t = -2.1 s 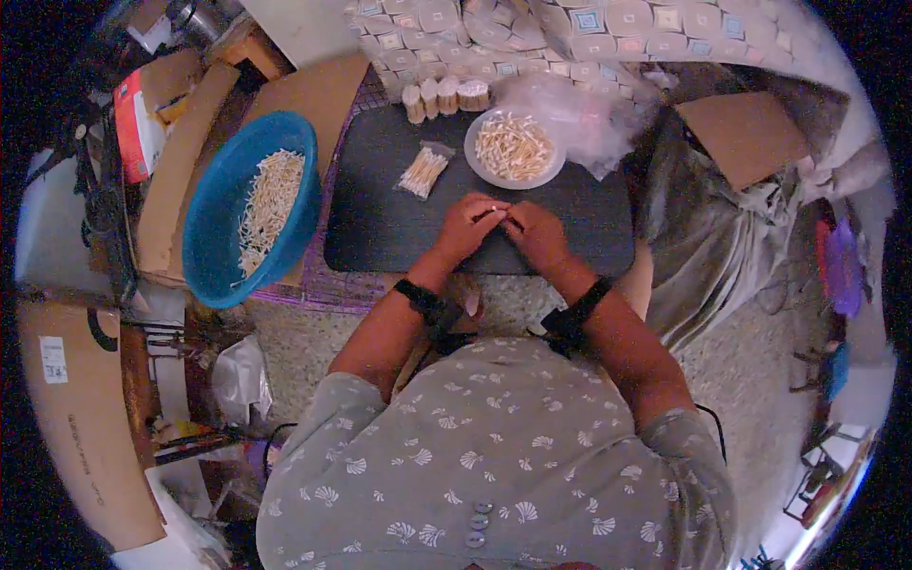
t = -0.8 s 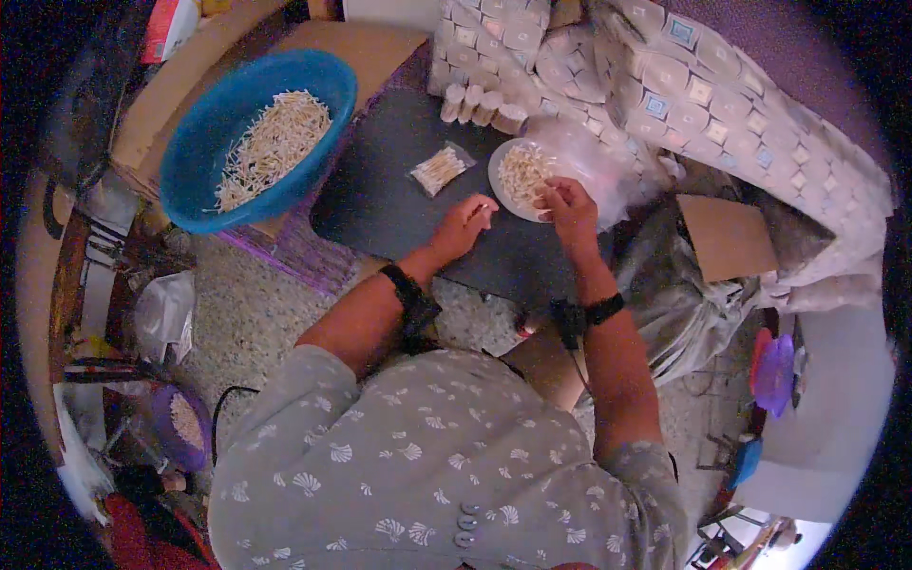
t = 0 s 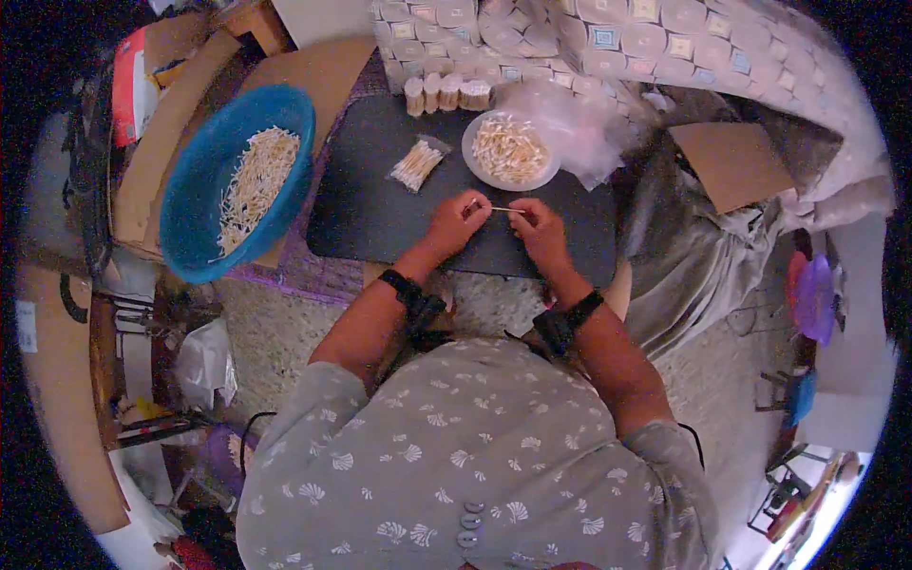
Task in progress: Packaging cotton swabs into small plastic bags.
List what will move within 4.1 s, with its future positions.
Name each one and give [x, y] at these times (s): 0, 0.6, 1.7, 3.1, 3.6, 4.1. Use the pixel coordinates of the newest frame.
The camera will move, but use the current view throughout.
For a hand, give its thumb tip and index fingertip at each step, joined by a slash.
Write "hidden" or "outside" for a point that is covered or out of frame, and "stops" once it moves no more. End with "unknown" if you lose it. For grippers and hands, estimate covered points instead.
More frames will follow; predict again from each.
left hand: [488, 212]/[485, 210] [490, 224]/[486, 219] [469, 196]/[472, 205] [486, 208]/[485, 206] [486, 210]/[484, 205] [490, 216]/[487, 211]
right hand: [511, 217]/[513, 210] [506, 218]/[507, 214] [512, 195]/[513, 191] [525, 198]/[523, 197] [512, 213]/[512, 212] [510, 211]/[511, 209]

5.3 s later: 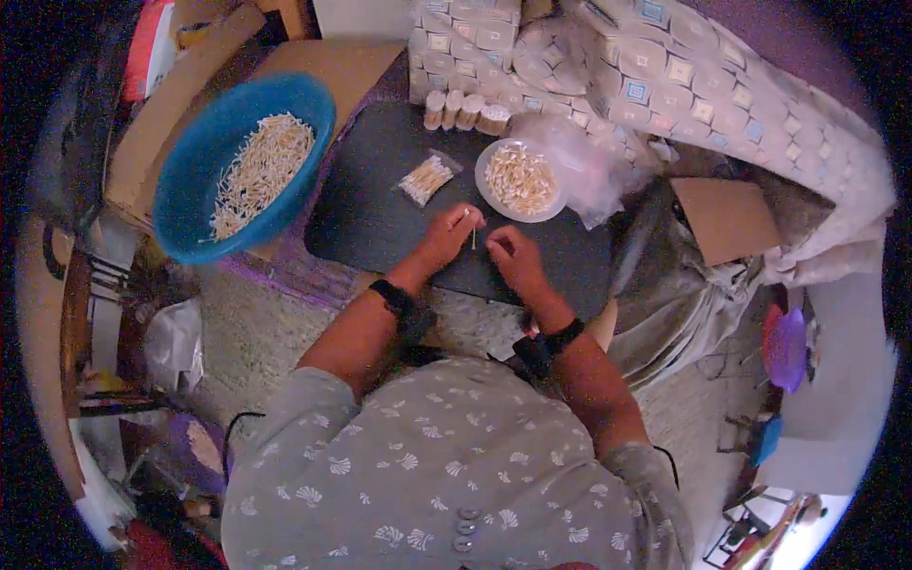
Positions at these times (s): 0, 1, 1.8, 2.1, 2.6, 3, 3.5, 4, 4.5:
small bunch of cotton swabs: [463, 217] [480, 220] [473, 220] [477, 226] [475, 228] [471, 227] [485, 240] [484, 233] [483, 231]
left hand: [477, 217]/[480, 225] [489, 224]/[486, 224] [485, 223]/[486, 222] [491, 234]/[489, 229] [489, 237]/[486, 233] [486, 235]/[483, 230] [491, 249]/[487, 244] [492, 232]/[494, 235] [488, 234]/[492, 233]
right hand: [489, 244]/[492, 240] [531, 187]/[537, 182] [514, 228]/[518, 228] [498, 253]/[499, 249] [494, 254]/[497, 247] [502, 245]/[504, 245] [509, 237]/[509, 235] [505, 241]/[508, 233] [518, 232]/[518, 228]

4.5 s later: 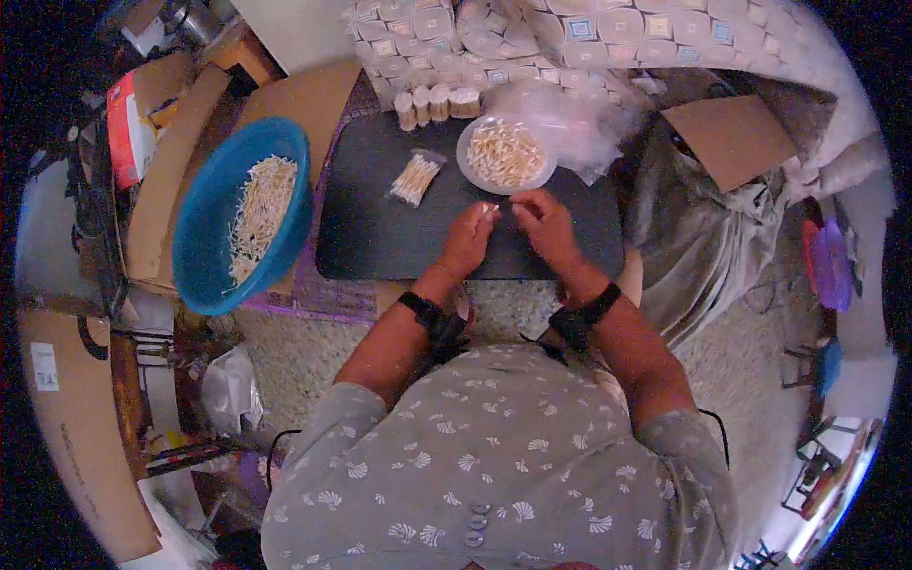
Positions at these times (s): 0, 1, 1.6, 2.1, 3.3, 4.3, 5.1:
right hand: [516, 206]/[516, 202] [525, 163]/[530, 155] [527, 173]/[529, 167] [518, 223]/[520, 216] [508, 214]/[509, 212] [536, 148]/[542, 140] [549, 161]/[551, 154]

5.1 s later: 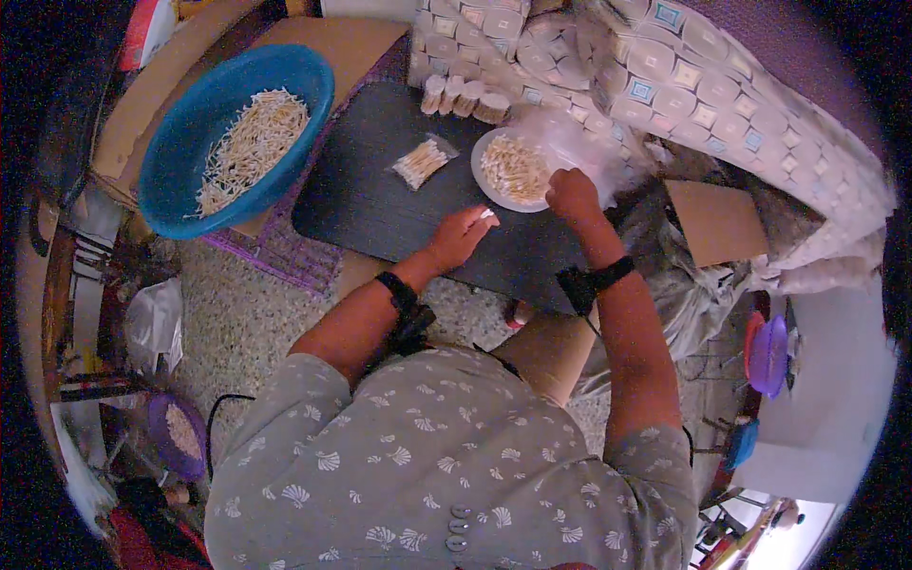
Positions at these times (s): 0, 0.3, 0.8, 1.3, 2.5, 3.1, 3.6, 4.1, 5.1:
right hand: [551, 190]/[555, 183] [559, 197]/[563, 194] [520, 233]/[526, 229] [504, 241]/[507, 235] [517, 206]/[518, 192] [517, 181]/[520, 168] [547, 156]/[551, 150] [553, 173]/[556, 168] [518, 230]/[520, 221]

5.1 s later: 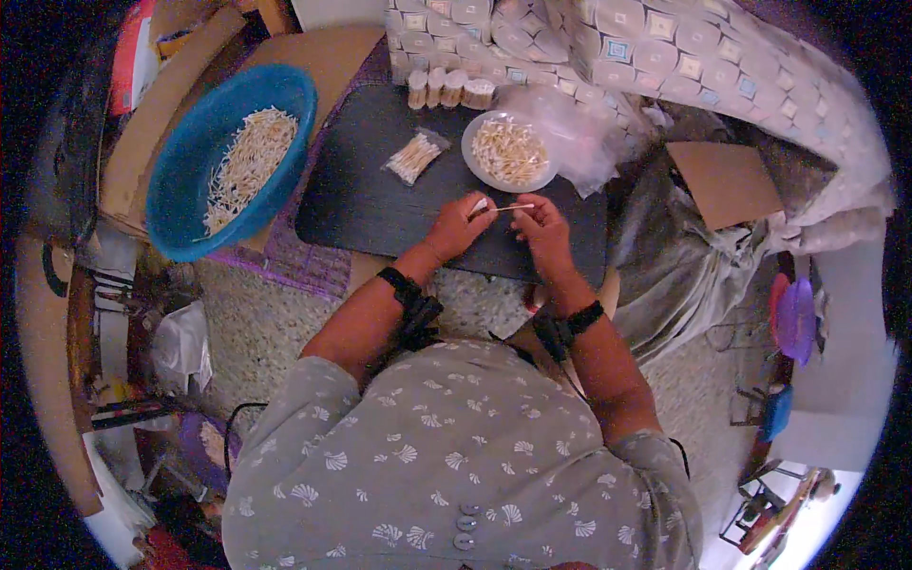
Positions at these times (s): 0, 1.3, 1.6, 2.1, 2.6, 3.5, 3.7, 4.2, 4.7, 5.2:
small bunch of cotton swabs: [479, 207] [476, 202] [479, 202] [485, 204] [484, 203] [479, 205] [476, 203] [467, 195] [496, 214] [499, 216]
left hand: [494, 216]/[489, 210] [486, 203]/[486, 211] [487, 205]/[488, 209] [494, 208]/[495, 208] [498, 208]/[498, 207] [494, 216]/[487, 213] [492, 213]/[486, 210] [481, 199]/[485, 207] [504, 220]/[512, 234] [512, 228]/[514, 232]
right hand: [518, 212]/[520, 202] [496, 202]/[499, 195] [498, 203]/[497, 188] [525, 148]/[529, 136] [529, 141]/[534, 139] [516, 214]/[514, 212] [515, 222]/[516, 219] [522, 216]/[524, 210] [514, 220]/[513, 202] [503, 249]/[512, 200]

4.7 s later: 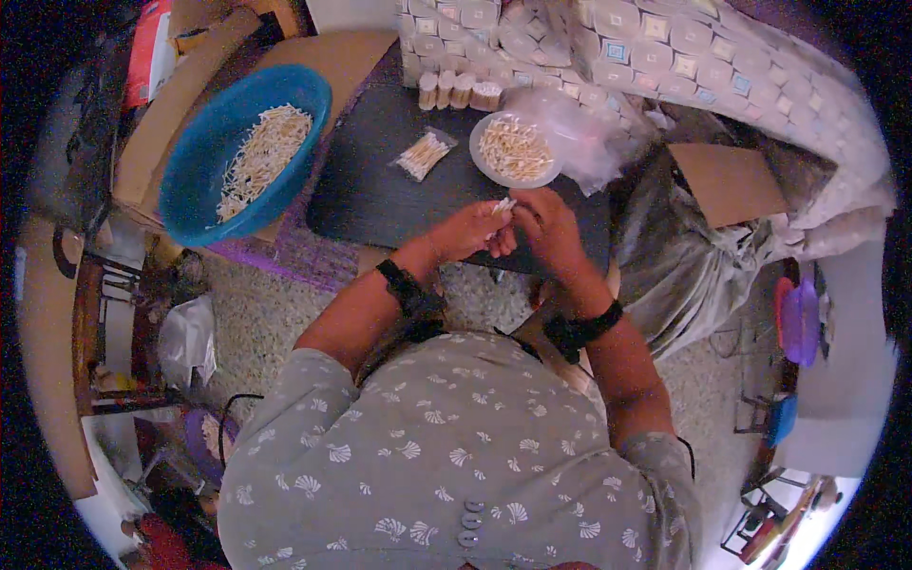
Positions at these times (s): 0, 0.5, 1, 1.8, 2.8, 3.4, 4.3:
small bunch of cotton swabs: [500, 209] [503, 211] [498, 228] [493, 230] hidden hidden hidden
left hand: [508, 215]/[515, 229] [516, 222]/[518, 227] [513, 248]/[501, 243] [492, 238]/[489, 244] [738, 440]/[740, 435] [751, 433]/[752, 431] [711, 394]/[722, 395]
right hand: [518, 215]/[517, 197] [507, 241]/[515, 194] [506, 232]/[508, 215] [506, 230]/[504, 227] [533, 226]/[531, 227] [535, 230]/[534, 231] [534, 235]/[534, 236]

